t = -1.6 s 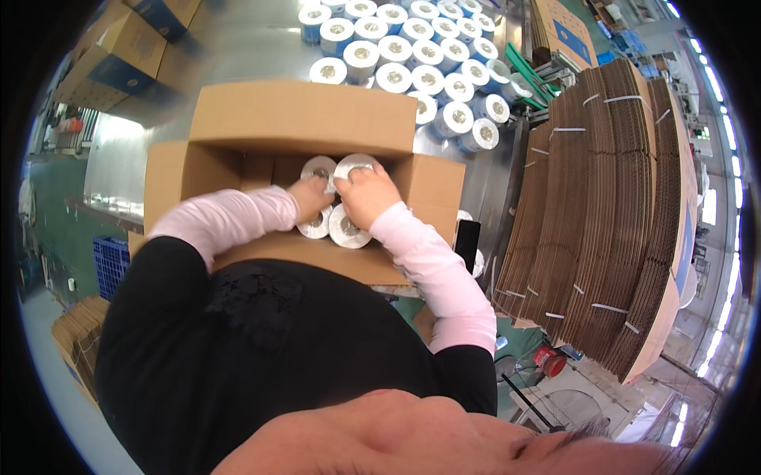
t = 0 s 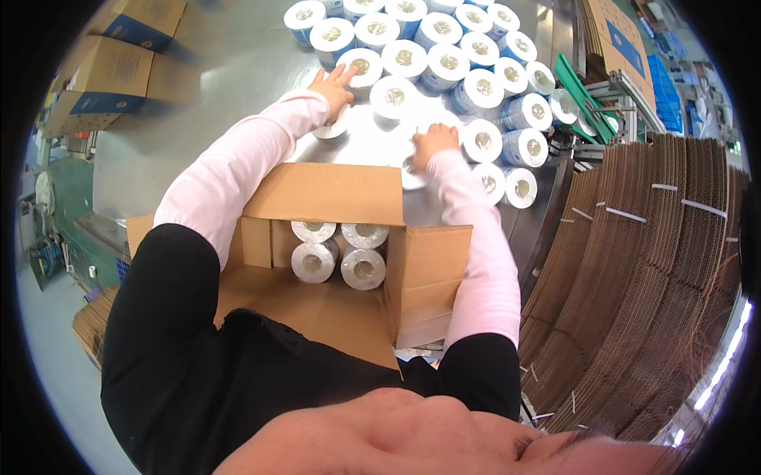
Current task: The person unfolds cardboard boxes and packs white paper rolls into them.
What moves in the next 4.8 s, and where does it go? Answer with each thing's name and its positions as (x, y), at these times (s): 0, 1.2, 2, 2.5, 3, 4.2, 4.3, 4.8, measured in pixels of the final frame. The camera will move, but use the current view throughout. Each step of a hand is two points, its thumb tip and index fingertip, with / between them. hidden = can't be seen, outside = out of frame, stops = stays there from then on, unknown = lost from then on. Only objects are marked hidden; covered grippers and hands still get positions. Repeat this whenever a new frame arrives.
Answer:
pair of white paper rolls: (345, 93) (183, 285) hidden hidden (196, 305) hidden hidden hidden
pair of white paper rolls: (426, 148) (255, 254) (268, 263) (268, 263) (268, 263) hidden hidden hidden
pair of white paper rolls: hidden hidden (387, 83) (371, 102) (194, 246) (189, 208) stops
pair of white paper rolls: hidden hidden (454, 159) (433, 179) (356, 242) hidden hidden (230, 258)
pair of white paper rolls: hidden hidden (443, 82) (443, 82) hidden (425, 80) (413, 79) (333, 95)
pair of white paper rolls: hidden hidden (502, 201) (502, 201) hidden (499, 196) (495, 195) (460, 208)
left hand: (335, 106)/(347, 102) (186, 295)/(193, 280) (386, 142)/(405, 123) (376, 107)/(384, 91) (182, 235)/(192, 213) (429, 98)/(426, 78) (417, 92)/(418, 78) (331, 122)/(351, 92)
right hand: (416, 159)/(419, 144) (257, 271)/(251, 259) (447, 183)/(456, 155) (418, 184)/(429, 172) (352, 245)/(338, 199) (492, 202)/(498, 186) (487, 198)/(495, 184) (454, 210)/(461, 199)

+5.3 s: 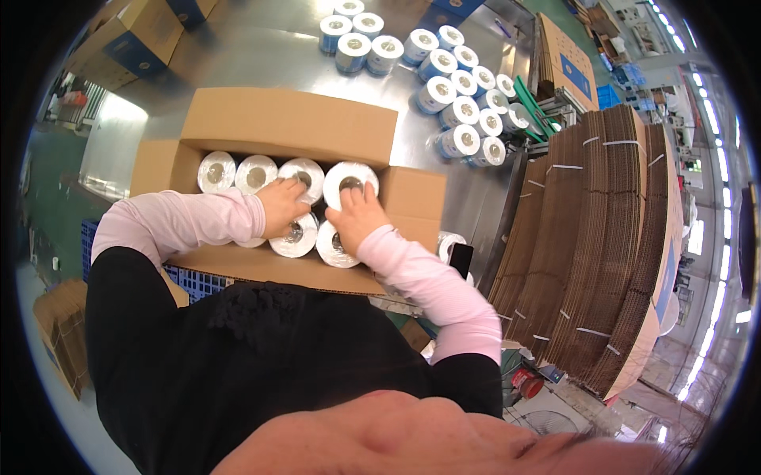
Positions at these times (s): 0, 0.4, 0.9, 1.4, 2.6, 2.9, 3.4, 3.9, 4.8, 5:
brown cardboard box: (285, 202) (285, 202) (285, 202) (285, 202) (285, 202) (285, 202) (285, 202) (285, 202) (294, 189) (301, 179)
pair of white paper rolls: (448, 103) (448, 103) (431, 100) (410, 70) (221, 140) (185, 163) (185, 163) (185, 163) hidden hidden
pair of white paper rolls: (474, 146) (474, 146) (465, 154) (425, 210) (248, 196) (248, 196) (248, 196) (248, 196) hidden hidden
pair of white paper rolls: (344, 42) (344, 42) (344, 42) (344, 42) (344, 42) (326, 44) (344, 72) (288, 183) (244, 204) (244, 204)
pair of white paper rolls: hidden hidden hidden (480, 117) (462, 123) (456, 124) (421, 173) (376, 182) (305, 213) (305, 213)
left hand: (288, 227)/(301, 213) (406, 95)/(411, 86) (436, 115)/(428, 97) (379, 64)/(387, 62) (333, 50)/(335, 40) (336, 45)/(335, 29) (343, 66)/(336, 60) (278, 197)/(306, 172) (219, 276)/(211, 239) (241, 199)/(239, 146)
right hand: (346, 221)/(341, 212) (465, 144)/(475, 136) (459, 149)/(477, 139) (399, 208)/(406, 203) (460, 129)/(462, 113) (453, 131)/(454, 118) (406, 179)/(411, 176) (408, 185)/(394, 166) (340, 172)/(350, 180) (370, 123)/(384, 107)

